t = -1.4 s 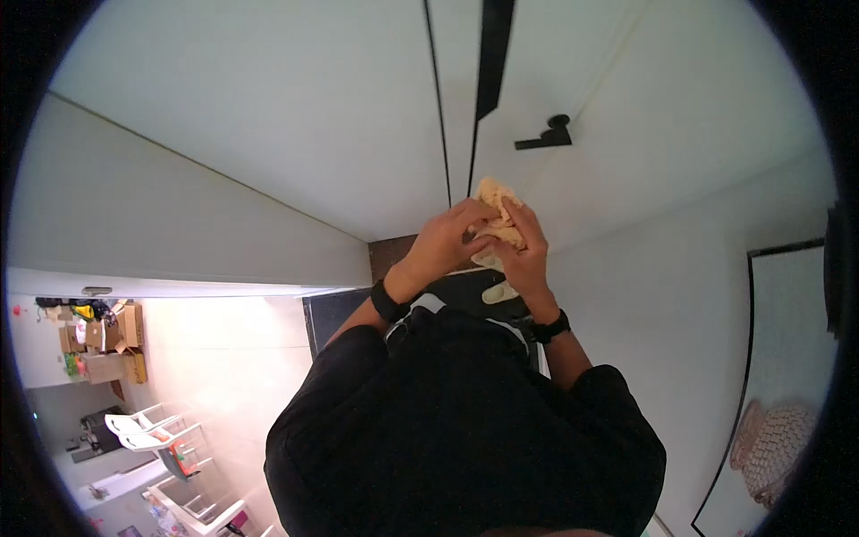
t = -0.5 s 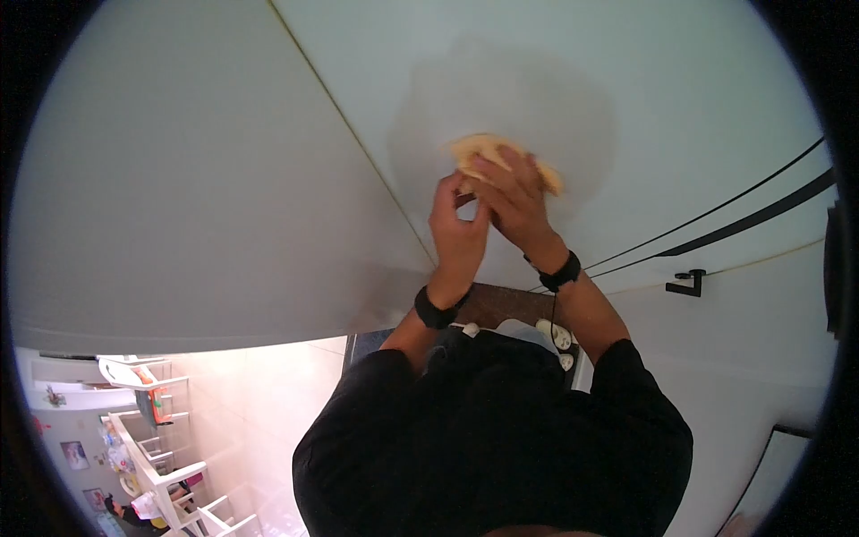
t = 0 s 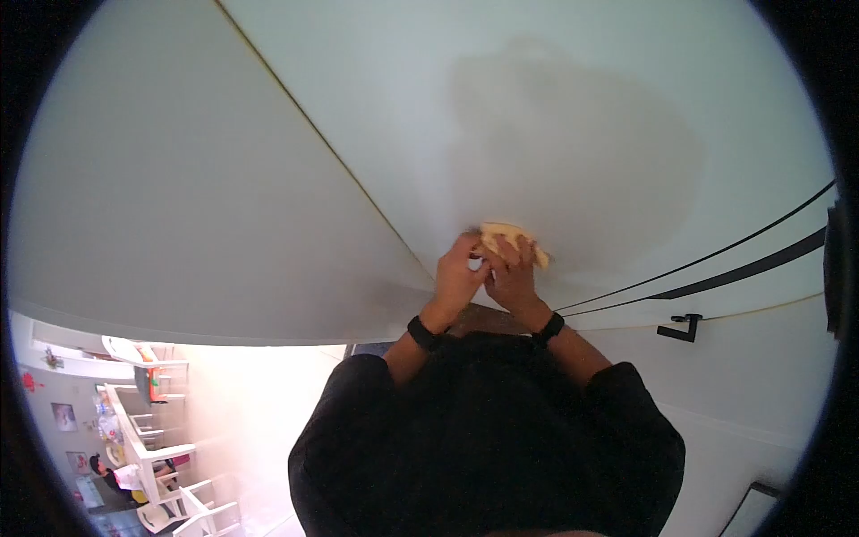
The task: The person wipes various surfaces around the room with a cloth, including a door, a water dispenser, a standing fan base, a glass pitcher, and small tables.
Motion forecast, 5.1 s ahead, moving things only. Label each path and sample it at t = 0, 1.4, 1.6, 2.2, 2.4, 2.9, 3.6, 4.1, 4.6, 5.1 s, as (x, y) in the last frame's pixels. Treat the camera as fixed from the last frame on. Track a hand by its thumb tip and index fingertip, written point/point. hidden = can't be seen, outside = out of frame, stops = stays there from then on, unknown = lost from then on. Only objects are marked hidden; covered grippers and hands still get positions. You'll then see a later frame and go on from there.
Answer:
yellow cloth: (510, 242) (670, 281) (652, 285) (745, 304) (716, 309) (778, 298) (764, 290) (692, 310) (653, 278) (435, 261)
left hand: (487, 259)/(480, 237) (656, 292)/(670, 279) (633, 301)/(647, 286) (724, 328)/(742, 307) (697, 332)/(714, 311) (747, 357)/(781, 312) (736, 354)/(770, 305) (671, 353)/(687, 317) (633, 342)/(636, 304) (487, 318)/(452, 299)
right hand: (485, 262)/(484, 246) (623, 276)/(646, 274) (613, 285)/(636, 279) (711, 291)/(741, 302) (680, 300)/(710, 306) (732, 310)/(765, 313) (698, 298)/(736, 292) (623, 329)/(651, 302) (608, 315)/(638, 278) (435, 317)/(435, 278)

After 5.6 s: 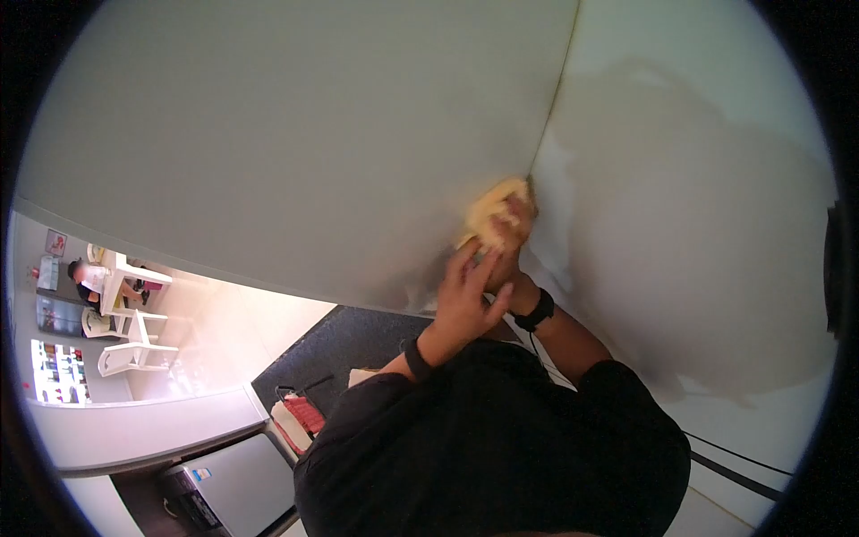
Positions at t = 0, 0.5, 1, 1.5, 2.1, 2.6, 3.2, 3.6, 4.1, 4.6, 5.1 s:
yellow cloth: (497, 213) (443, 250) (359, 298) (439, 217) (439, 252) (480, 262) (363, 282) (362, 284) (327, 280) (357, 286) (318, 272)
left hand: (506, 286)/(492, 248) (461, 315)/(445, 283) (407, 355)/(350, 330) (469, 303)/(432, 255) (473, 328)/(432, 287) (491, 316)/(473, 279) (399, 382)/(346, 331) (355, 342)/(347, 302) (316, 326)/(317, 294) (343, 298)/(344, 279) (309, 301)/(294, 272)
right hand: (457, 272)/(476, 239) (419, 293)/(424, 258) (361, 344)/(337, 326) (410, 291)/(419, 241) (414, 323)/(431, 264) (460, 308)/(482, 259) (357, 363)/(324, 330) (330, 321)/(322, 310) (296, 293)/(287, 288) (334, 285)/(325, 273) (296, 279)/(282, 270)

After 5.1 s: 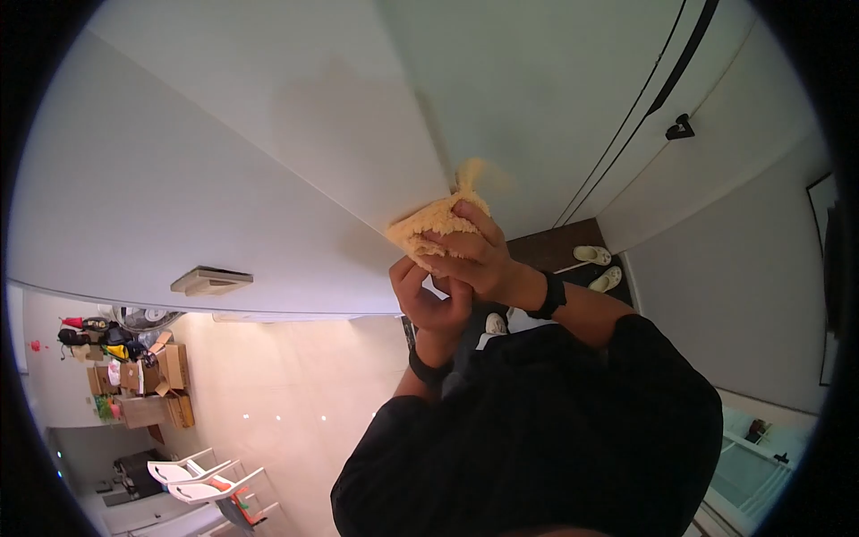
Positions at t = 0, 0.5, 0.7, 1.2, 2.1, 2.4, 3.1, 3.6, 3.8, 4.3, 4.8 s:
yellow cloth: (436, 226) (440, 223) (438, 226) (437, 238) (288, 296) (347, 284) (303, 288) (245, 312) (228, 316) (263, 318) (338, 294)
left hand: (454, 267)/(422, 257) (473, 278)/(430, 263) (472, 283)/(426, 268) (463, 274)/(438, 263) (293, 317)/(277, 312) (334, 306)/(322, 292) (288, 312)/(272, 298) (243, 320)/(232, 318) (229, 322)/(212, 324) (257, 320)/(248, 319) (313, 309)/(301, 302)
right hand: (428, 262)/(417, 257) (441, 264)/(433, 262) (447, 268)/(436, 262) (442, 280)/(430, 272) (280, 320)/(261, 317) (329, 297)/(327, 289) (291, 299)/(289, 297) (248, 339)/(223, 330) (234, 338)/(211, 333) (274, 344)/(248, 333) (335, 318)/(323, 311)

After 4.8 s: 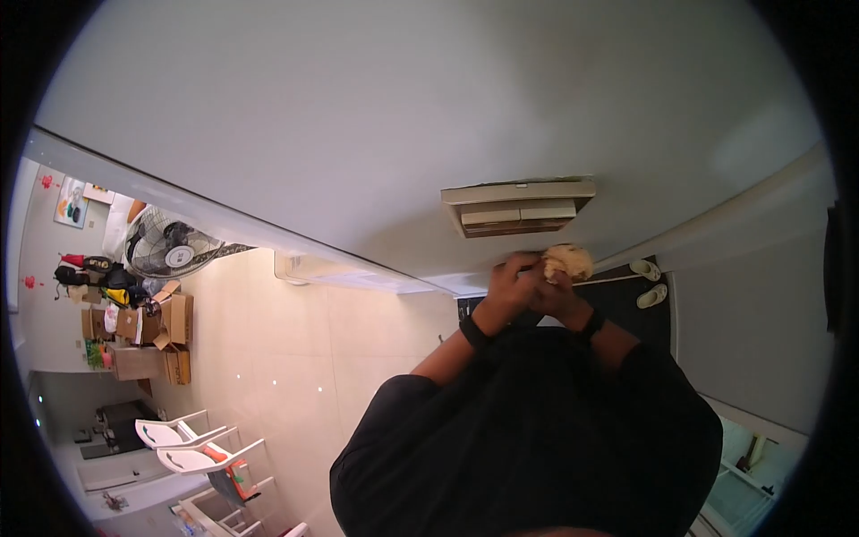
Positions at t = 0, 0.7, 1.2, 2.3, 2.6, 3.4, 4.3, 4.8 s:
yellow cloth: (565, 263) (565, 261) (608, 255) (331, 272) (333, 268) (323, 249) (340, 232) (311, 255)
left hand: (539, 276)/(540, 266) (542, 265)/(538, 262) (577, 273)/(583, 258) (321, 280)/(310, 269) (325, 280)/(314, 269) (320, 276)/(316, 257) (337, 250)/(335, 231) (304, 274)/(304, 257)
right hand: (521, 290)/(517, 281) (534, 289)/(525, 280) (574, 283)/(579, 271) (324, 288)/(300, 281) (325, 286)/(305, 277) (319, 272)/(315, 249) (337, 251)/(336, 235) (308, 272)/(305, 255)

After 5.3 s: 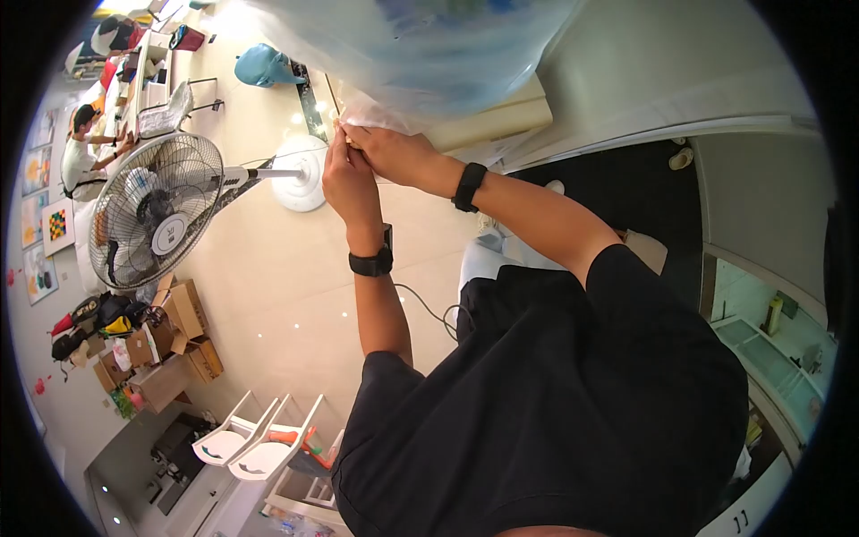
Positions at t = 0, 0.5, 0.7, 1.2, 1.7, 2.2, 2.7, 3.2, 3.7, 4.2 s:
yellow cloth: (352, 134) (427, 146) (467, 128) (506, 138) (475, 161) (458, 169) (456, 175) (496, 163) (483, 169) (431, 187)
left hand: (350, 142)/(339, 124) (422, 156)/(412, 134) (464, 154)/(454, 121) (494, 166)/(503, 141) (469, 176)/(473, 168) (452, 184)/(454, 178) (454, 189)/(454, 181) (494, 178)/(500, 171) (479, 186)/(483, 177) (427, 198)/(423, 195)
right hand: (356, 154)/(346, 135) (432, 155)/(422, 133) (474, 149)/(470, 122) (495, 157)/(507, 140) (464, 166)/(473, 162) (447, 175)/(453, 173) (455, 182)/(454, 177) (494, 166)/(507, 162) (473, 177)/(488, 169) (426, 198)/(421, 193)

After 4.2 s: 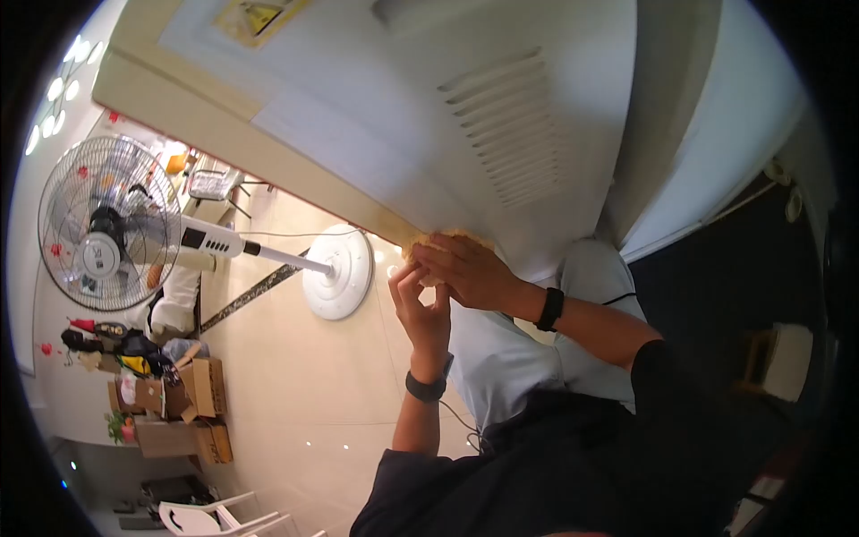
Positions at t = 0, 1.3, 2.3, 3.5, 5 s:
yellow cloth: (443, 250) (551, 71) (424, 68) (535, 48) (520, 186)
left hand: (438, 278)/(423, 265) (544, 150)/(565, 94) (448, 155)/(427, 97) (534, 116)/(552, 65) (522, 223)/(522, 204)
right hand: (435, 277)/(413, 256) (546, 122)/(552, 44) (447, 112)/(401, 38) (526, 100)/(537, 23) (530, 206)/(513, 177)

